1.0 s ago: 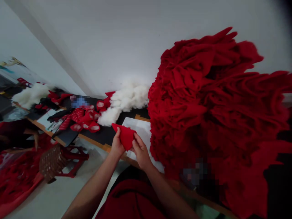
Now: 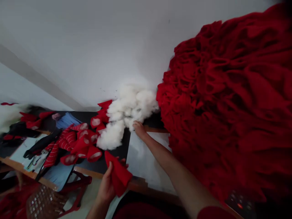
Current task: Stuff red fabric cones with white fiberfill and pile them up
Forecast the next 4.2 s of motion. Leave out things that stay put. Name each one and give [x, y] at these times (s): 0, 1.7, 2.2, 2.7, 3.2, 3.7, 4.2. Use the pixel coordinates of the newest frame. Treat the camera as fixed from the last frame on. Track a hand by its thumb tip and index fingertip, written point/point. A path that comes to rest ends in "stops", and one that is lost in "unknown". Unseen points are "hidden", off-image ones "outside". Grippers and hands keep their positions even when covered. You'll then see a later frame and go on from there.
red fabric cone: [119, 174] [149, 165] [164, 167] [159, 164] [150, 157] [151, 158] [153, 164]
clump of white fiberfill: [131, 123] [178, 171] [180, 178] [184, 180] [188, 183] [181, 178] [182, 187]
left hand: [115, 162]/[118, 158] [139, 159]/[145, 158] [178, 183]/[172, 176] [168, 170]/[160, 160] [158, 167]/[157, 163] [156, 170]/[156, 168] [158, 174]/[158, 171]
right hand: [136, 126]/[132, 127] [185, 170]/[182, 162] [179, 183]/[174, 171] unknown

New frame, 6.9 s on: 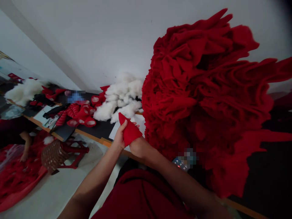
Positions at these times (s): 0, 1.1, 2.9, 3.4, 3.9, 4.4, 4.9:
red fabric cone: [130, 131] [132, 128] [114, 124] [125, 110] [129, 113] [132, 117] [135, 122]
clump of white fiberfill: hidden [133, 131] [116, 130] [126, 112] hidden hidden hidden
small tuft of white fiberfill: hidden hidden [129, 112] [135, 121] [134, 116] [138, 124] hidden
left hand: [126, 120]/[130, 119] [125, 120]/[134, 123] [111, 119]/[118, 119] [124, 105]/[127, 106] [126, 106]/[133, 108] [128, 112]/[135, 115] [132, 117]/[136, 121]
right hand: [129, 140]/[123, 134] [132, 141]/[125, 135] [127, 112]/[127, 111] [133, 123]/[133, 120] [136, 120]/[135, 114] [139, 124]/[136, 119] [138, 129]/[131, 127]

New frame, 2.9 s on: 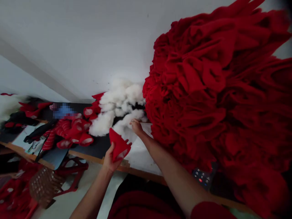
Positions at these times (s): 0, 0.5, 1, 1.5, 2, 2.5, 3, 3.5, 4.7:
red fabric cone: [119, 146] [128, 124] [136, 130] [144, 139] [148, 144] [151, 142] [150, 142] [147, 142] [149, 146]
clump of white fiberfill: [122, 154] [129, 126] hidden hidden hidden hidden hidden hidden hidden
small tuft of white fiberfill: [131, 123] [141, 135] [145, 135] [154, 148] hidden hidden hidden hidden hidden
left hand: [115, 141]/[122, 138] [126, 117]/[129, 118] [131, 121]/[139, 123] [137, 131]/[147, 134] [142, 137]/[149, 142] [150, 150]/[142, 137] [145, 148]/[145, 144] [140, 149]/[140, 141] [140, 153]/[141, 146]
right hand: [129, 124]/[129, 122] [140, 137]/[139, 133] [148, 140]/[146, 132] [156, 147]/[151, 142] [155, 156]/[146, 153] [158, 148]/[155, 139] [158, 144]/[156, 139] [157, 146]/[154, 146] [159, 150]/[155, 144]

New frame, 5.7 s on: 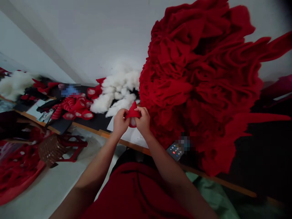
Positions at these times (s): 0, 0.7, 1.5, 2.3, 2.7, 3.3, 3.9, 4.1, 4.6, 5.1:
red fabric cone: [133, 113] [132, 112] [134, 111] [134, 111] [127, 112] [126, 109] [128, 106] [128, 106] [130, 107] [127, 108]
left hand: [127, 118]/[129, 114] [130, 119]/[128, 112] [130, 116]/[129, 112] [129, 116]/[126, 111] [121, 106]/[126, 105] [124, 106]/[125, 101] [120, 99]/[129, 97] [120, 99]/[128, 97] [129, 103]/[129, 99] [125, 103]/[129, 103]
right hand: [136, 116]/[135, 111] [136, 117]/[135, 112] [138, 117]/[137, 110] [138, 113]/[138, 108] [139, 119]/[136, 113] [136, 121]/[130, 113] [132, 116]/[128, 109] [131, 118]/[126, 111] [132, 117]/[130, 105] [135, 121]/[130, 112]

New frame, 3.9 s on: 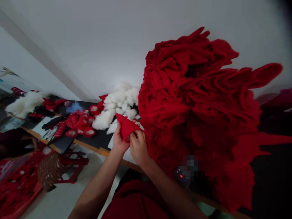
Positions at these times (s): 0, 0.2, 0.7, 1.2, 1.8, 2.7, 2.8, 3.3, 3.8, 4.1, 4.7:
red fabric cone: [127, 127] [127, 127] [129, 128] [126, 128] [126, 135] hidden hidden hidden hidden hidden hidden
red fabric cone: hidden hidden hidden hidden hidden hidden hidden [102, 104] [95, 102] [114, 120] [134, 138]
small tuft of white fiberfill: hidden hidden hidden hidden hidden [137, 117] [137, 117] [137, 117] [135, 119] [133, 122] [139, 133]
left hand: [120, 120]/[128, 117] [119, 120]/[127, 117] [128, 124]/[129, 119] [124, 123]/[128, 123] [121, 130]/[127, 133] [88, 102]/[88, 104] [94, 104]/[93, 104] [106, 110]/[106, 108] [91, 98]/[91, 100] [111, 121]/[111, 122] [138, 131]/[139, 130]
right hand: [132, 137]/[127, 130] [131, 140]/[125, 132] [131, 139]/[128, 126] [134, 143]/[129, 134] [126, 147]/[121, 143] [117, 142]/[115, 143] [118, 140]/[115, 141] [124, 142]/[121, 142] [138, 117]/[135, 116] [135, 128]/[133, 126] [140, 135]/[139, 133]

